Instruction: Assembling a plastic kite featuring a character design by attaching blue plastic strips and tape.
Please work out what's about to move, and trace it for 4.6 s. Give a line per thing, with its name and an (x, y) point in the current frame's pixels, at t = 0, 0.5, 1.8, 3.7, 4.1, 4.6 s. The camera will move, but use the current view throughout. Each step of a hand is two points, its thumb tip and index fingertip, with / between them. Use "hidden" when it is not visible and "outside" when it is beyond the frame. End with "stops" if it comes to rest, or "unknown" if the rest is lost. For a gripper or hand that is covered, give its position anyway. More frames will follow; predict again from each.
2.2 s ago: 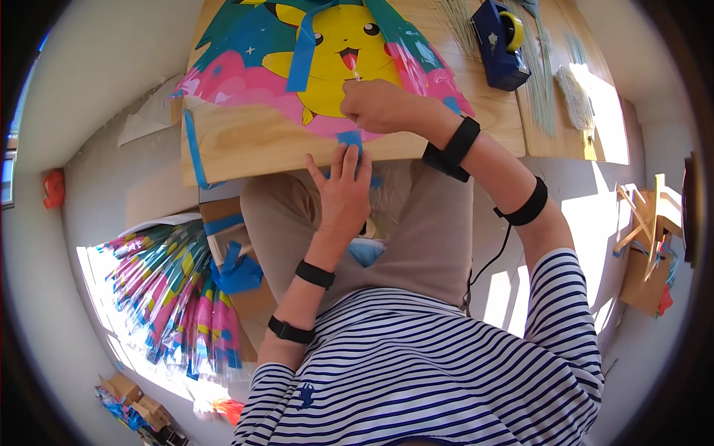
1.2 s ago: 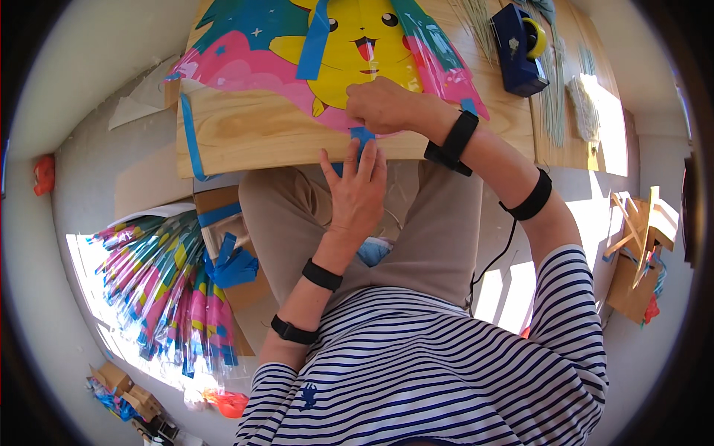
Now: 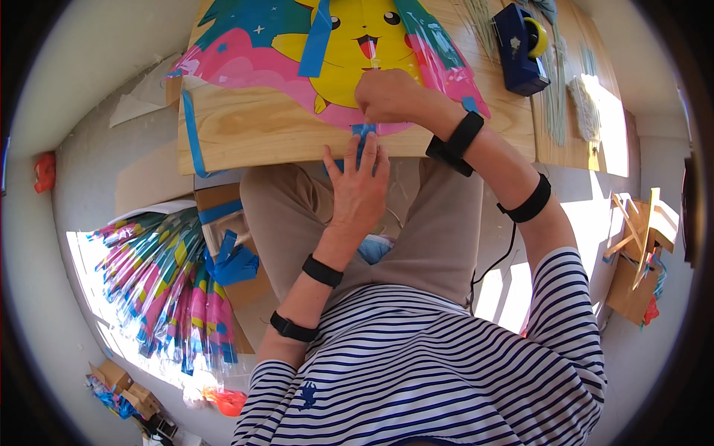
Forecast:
long blue plastic strip: (318, 36) (318, 36) (318, 36) (318, 36) (329, 10) outside
left hand: (376, 177)/(379, 152) (375, 177)/(381, 150) (379, 180)/(382, 150) (376, 176)/(375, 142) (322, 80)/(305, 52) (340, 60)/(329, 44)
right hand: (375, 111)/(370, 109) (378, 100)/(376, 97) (370, 121)/(377, 107) (370, 124)/(376, 109) (382, 129)/(387, 108) (381, 111)/(389, 105)

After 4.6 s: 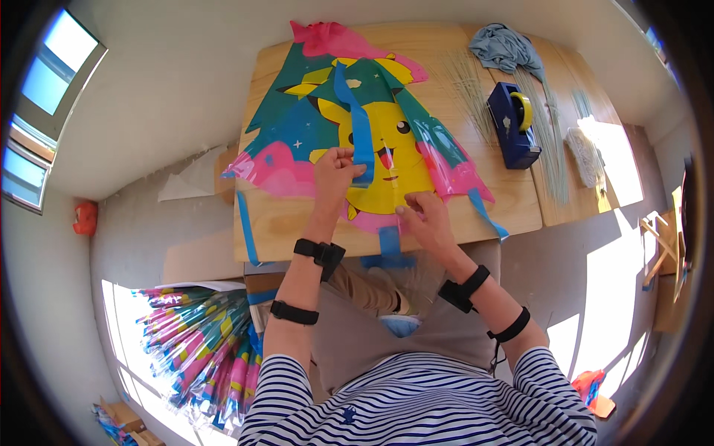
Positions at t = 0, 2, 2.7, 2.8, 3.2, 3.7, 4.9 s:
long blue plastic strip: (359, 125) (409, 309) (418, 342) (419, 346) (418, 347) (421, 344) (519, 298)
left hand: (363, 169)/(353, 156) (394, 280)/(388, 269) (396, 285)/(387, 272) (397, 285)/(387, 274) (393, 284)/(382, 267) (390, 278)/(385, 263) (374, 291)/(379, 284)
right hand: (399, 211)/(406, 205) (409, 284)/(413, 289) (401, 299)/(407, 290) (399, 299)/(406, 289) (405, 291)/(411, 289) (409, 279)/(409, 279) (642, 202)/(639, 177)

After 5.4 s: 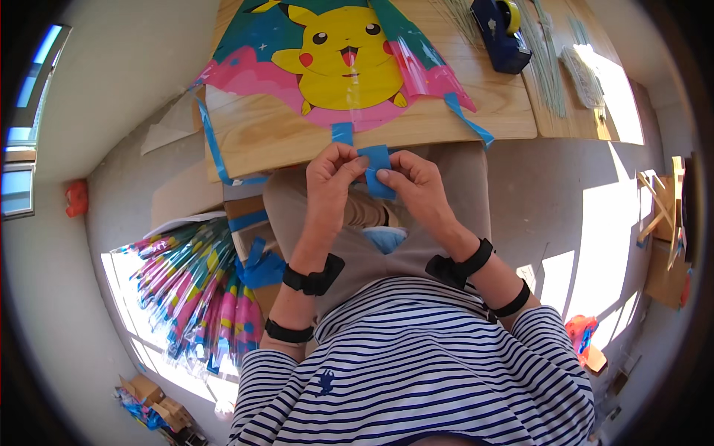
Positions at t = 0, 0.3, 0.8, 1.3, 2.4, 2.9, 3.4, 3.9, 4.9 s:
long blue plastic strip: (376, 171) (374, 165) (374, 132) stops
left hand: (363, 157)/(360, 158) (350, 141)/(348, 135) (378, 168)/(378, 142) unknown
right hand: (380, 173)/(379, 174) (376, 186)/(382, 196) (379, 181)/(383, 187) (379, 183)/(384, 189) (382, 181)/(387, 189) (382, 182)/(386, 190) (391, 183)/(393, 180) (397, 178)/(398, 176) (405, 167)/(406, 164)

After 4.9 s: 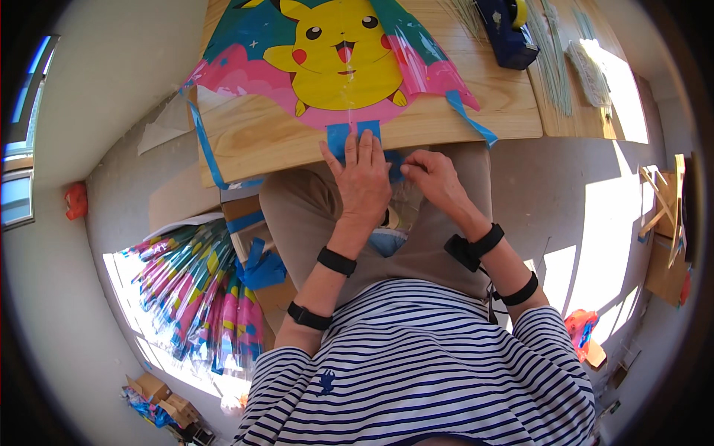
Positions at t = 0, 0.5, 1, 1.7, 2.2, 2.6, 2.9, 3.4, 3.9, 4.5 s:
right hand: (404, 168)/(406, 164) (393, 139)/(383, 116) (393, 142)/(379, 122) (391, 141)/(379, 123) (534, 48)/(540, 47) (525, 35)/(525, 43) (526, 53)/(523, 52) (533, 71)/(522, 71) (525, 63)/(521, 62) (507, 53)/(506, 58)

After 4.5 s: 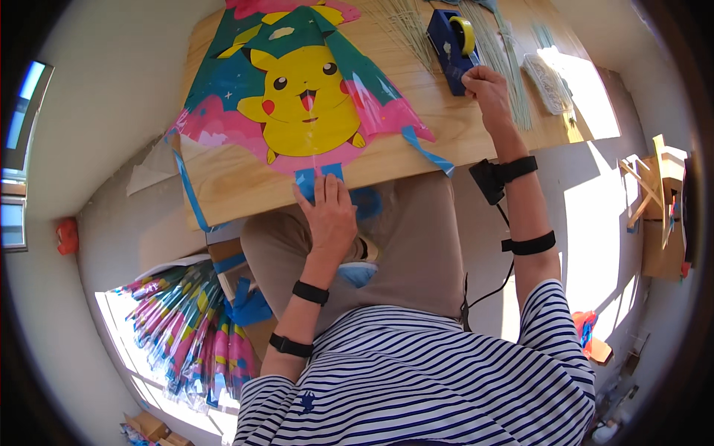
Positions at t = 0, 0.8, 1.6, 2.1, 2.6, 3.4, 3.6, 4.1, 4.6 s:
piece of clear tape: (472, 70) (334, 160) (334, 162) (336, 162) (336, 163) (338, 165) (337, 163) hidden hidden
right hand: (463, 82)/(463, 86) (338, 150)/(337, 151) (334, 153)/(335, 152) (333, 152)/(333, 151) (336, 147)/(336, 145) (334, 158)/(336, 150) (331, 152)/(335, 144) (409, 92)/(419, 90) (479, 61)/(480, 67)

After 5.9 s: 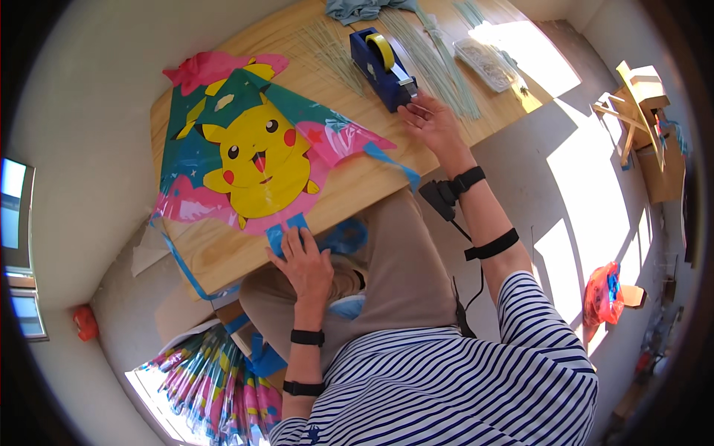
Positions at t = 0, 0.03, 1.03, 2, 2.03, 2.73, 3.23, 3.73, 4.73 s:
piece of clear tape: (411, 96) (411, 95) (422, 99) (295, 214) (295, 214) (296, 215) (294, 214) (296, 214) hidden
left hand: (327, 254)/(305, 231) (327, 254)/(305, 231) (329, 250)/(309, 229) (332, 250)/(310, 229) (333, 250)/(310, 229) (334, 251)/(312, 229) (335, 250)/(314, 229) (335, 249)/(313, 229) (298, 252)/(278, 242)
right hand: (420, 95)/(415, 96) (419, 95)/(414, 96) (425, 103)/(426, 108) (299, 200)/(300, 200) (299, 200)/(300, 201) (300, 202)/(299, 203) (303, 204)/(302, 197) (302, 204)/(303, 192) (305, 201)/(312, 197)

